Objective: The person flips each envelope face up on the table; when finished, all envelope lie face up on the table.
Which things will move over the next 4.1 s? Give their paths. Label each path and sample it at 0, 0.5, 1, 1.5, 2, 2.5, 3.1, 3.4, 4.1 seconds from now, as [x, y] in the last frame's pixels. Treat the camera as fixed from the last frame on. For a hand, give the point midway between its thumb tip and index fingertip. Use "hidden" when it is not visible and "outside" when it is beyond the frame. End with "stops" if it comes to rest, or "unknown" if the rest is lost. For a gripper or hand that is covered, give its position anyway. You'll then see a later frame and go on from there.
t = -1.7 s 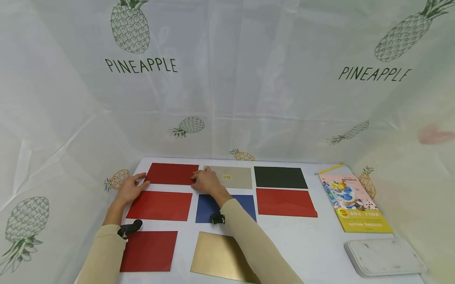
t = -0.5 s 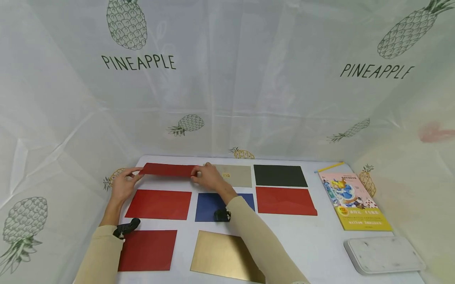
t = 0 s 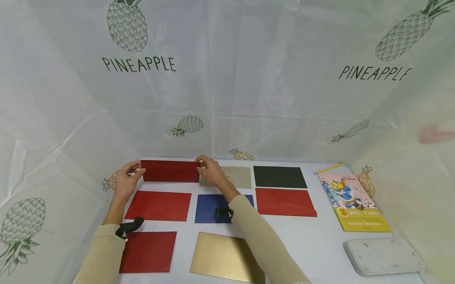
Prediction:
left hand: [140, 166] [145, 175] [144, 179] [144, 179] [131, 192] [116, 221] [112, 230] [107, 234] [103, 240]
right hand: [195, 166] [196, 171] [192, 178] [193, 178] [181, 193] [164, 251] [169, 253] stops

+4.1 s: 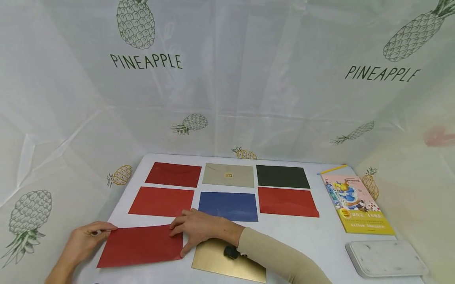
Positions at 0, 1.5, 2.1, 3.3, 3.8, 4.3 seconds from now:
dark red envelope: [142, 245] [151, 230] [145, 242] stops
left hand: [107, 234] [115, 230] [122, 236] [147, 218] [203, 241] [204, 248]
right hand: [173, 251] [176, 223] [173, 232] [232, 204] [251, 241] [253, 249]

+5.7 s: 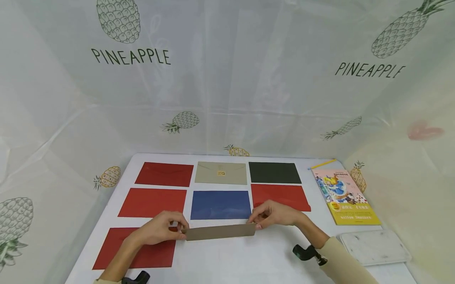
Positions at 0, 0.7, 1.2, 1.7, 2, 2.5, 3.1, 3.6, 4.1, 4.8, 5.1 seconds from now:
gold envelope: [220, 232] [220, 250] stops
left hand: [186, 240] [185, 257] [189, 253] [200, 235] [226, 199] [246, 174] [252, 173] [249, 171] [252, 170] [260, 171] [261, 173]
right hand: [255, 231] [257, 250] [254, 250] [258, 236] [281, 188] [300, 174] [300, 173] [302, 173] [302, 174] [302, 181] [303, 180]

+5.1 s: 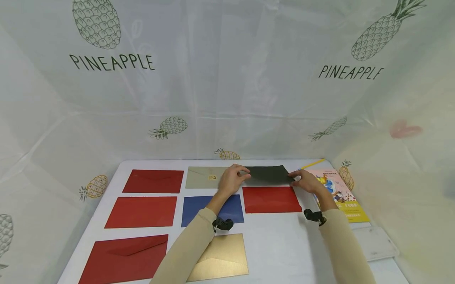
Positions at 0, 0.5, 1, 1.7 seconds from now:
left hand: [251, 175] [248, 171] [243, 171] [244, 178]
right hand: [293, 181] [298, 162] [292, 172] [289, 176]

